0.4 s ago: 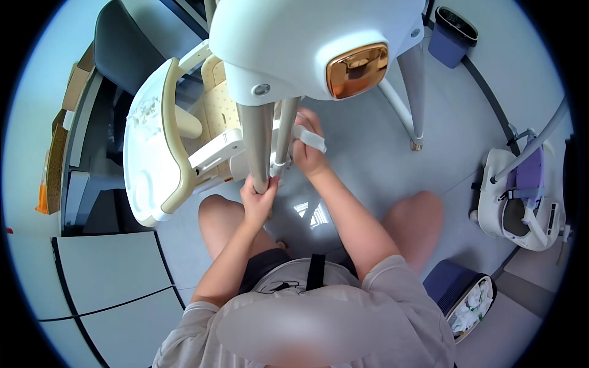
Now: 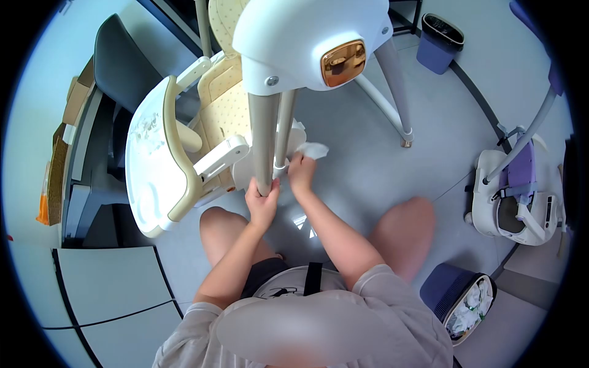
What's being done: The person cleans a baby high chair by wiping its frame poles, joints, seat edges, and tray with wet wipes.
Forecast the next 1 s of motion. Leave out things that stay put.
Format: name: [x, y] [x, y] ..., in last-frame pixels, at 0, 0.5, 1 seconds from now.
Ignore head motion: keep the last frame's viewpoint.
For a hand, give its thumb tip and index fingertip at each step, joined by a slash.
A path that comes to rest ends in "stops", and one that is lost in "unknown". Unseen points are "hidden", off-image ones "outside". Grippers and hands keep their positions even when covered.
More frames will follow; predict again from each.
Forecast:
white wet wipe: [313, 150] [320, 139] [316, 165]
white and beige baby high chair: [247, 120] [244, 104] [246, 112]
left hand: [275, 181]/[269, 183] [295, 159]/[284, 145] [276, 200]/[270, 174]
right hand: [298, 155]/[294, 151] [307, 144]/[304, 139] [307, 154]/[312, 141]

